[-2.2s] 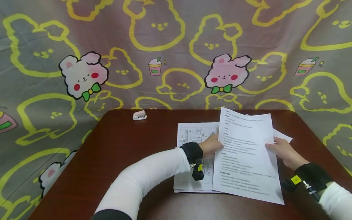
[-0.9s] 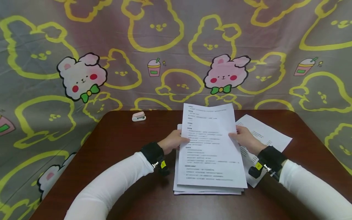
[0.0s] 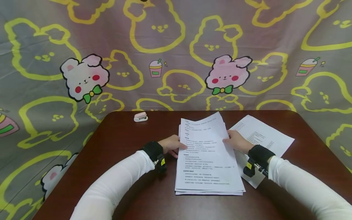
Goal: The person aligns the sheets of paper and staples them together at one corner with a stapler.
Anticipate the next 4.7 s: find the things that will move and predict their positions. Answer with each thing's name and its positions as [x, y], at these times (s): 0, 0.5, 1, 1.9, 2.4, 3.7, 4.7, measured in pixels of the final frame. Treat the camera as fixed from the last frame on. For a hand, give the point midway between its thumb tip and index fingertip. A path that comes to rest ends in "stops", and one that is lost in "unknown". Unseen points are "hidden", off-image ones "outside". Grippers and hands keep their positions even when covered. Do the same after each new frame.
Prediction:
left hand: [180, 145] [179, 146] [176, 149] [177, 144] [183, 139] [206, 132] [218, 130]
right hand: [213, 135] [216, 136] [216, 139] [215, 139] [221, 138] [255, 138] [275, 135]

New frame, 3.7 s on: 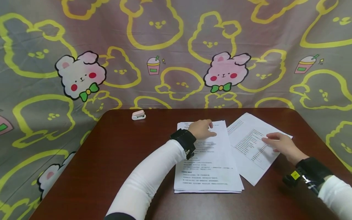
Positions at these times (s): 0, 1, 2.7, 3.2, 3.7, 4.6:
paper sheet with printed table: [255, 145] [255, 145] [256, 140] [258, 135] [265, 133] [278, 125]
left hand: [205, 130] [216, 129] [229, 133] [227, 128] [227, 126] [239, 125]
right hand: [253, 136] [274, 133] unknown

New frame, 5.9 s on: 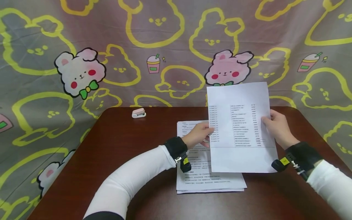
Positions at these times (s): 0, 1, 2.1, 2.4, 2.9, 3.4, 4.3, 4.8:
paper sheet with printed table: [240, 128] [214, 140] [207, 152] stops
left hand: [207, 129] [183, 137] [175, 149] [173, 150] [174, 151] [174, 151] [172, 145] [171, 139]
right hand: [251, 113] [224, 126] [215, 137] [216, 138] [217, 138] [218, 139] [226, 140] [223, 139]

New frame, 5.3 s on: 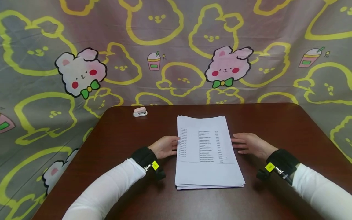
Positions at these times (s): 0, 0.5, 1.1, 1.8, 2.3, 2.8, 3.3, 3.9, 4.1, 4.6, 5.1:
paper sheet with printed table: [207, 150] [206, 146] [206, 134] [207, 113] [206, 117] [206, 113] [205, 111] [205, 117] stops
stack of white papers: [207, 150] [206, 147] [206, 134] [207, 113] [206, 117] [206, 113] [205, 111] [205, 117] stops
left hand: [175, 137] [176, 136] [175, 124] [174, 111] [178, 116] [183, 117] [183, 120] [178, 105] [178, 97] [179, 96] [179, 106]
right hand: [223, 134] [219, 134] [211, 127] [214, 112] [212, 115] [210, 115] [208, 117] [216, 99] [222, 86] [223, 82] [213, 97]

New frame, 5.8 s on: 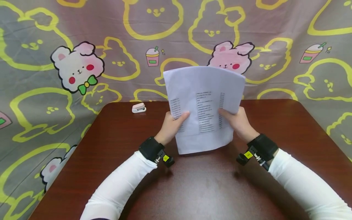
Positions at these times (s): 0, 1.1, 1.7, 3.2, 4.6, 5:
paper sheet with printed table: [203, 110] [218, 144] [220, 151] [218, 156] stops
stack of white papers: [203, 110] [218, 144] [220, 151] [218, 156] stops
left hand: [183, 111] [173, 125] [173, 134] [168, 128] [136, 107] [137, 109]
right hand: [209, 107] [216, 128] [215, 132] [208, 127] stops

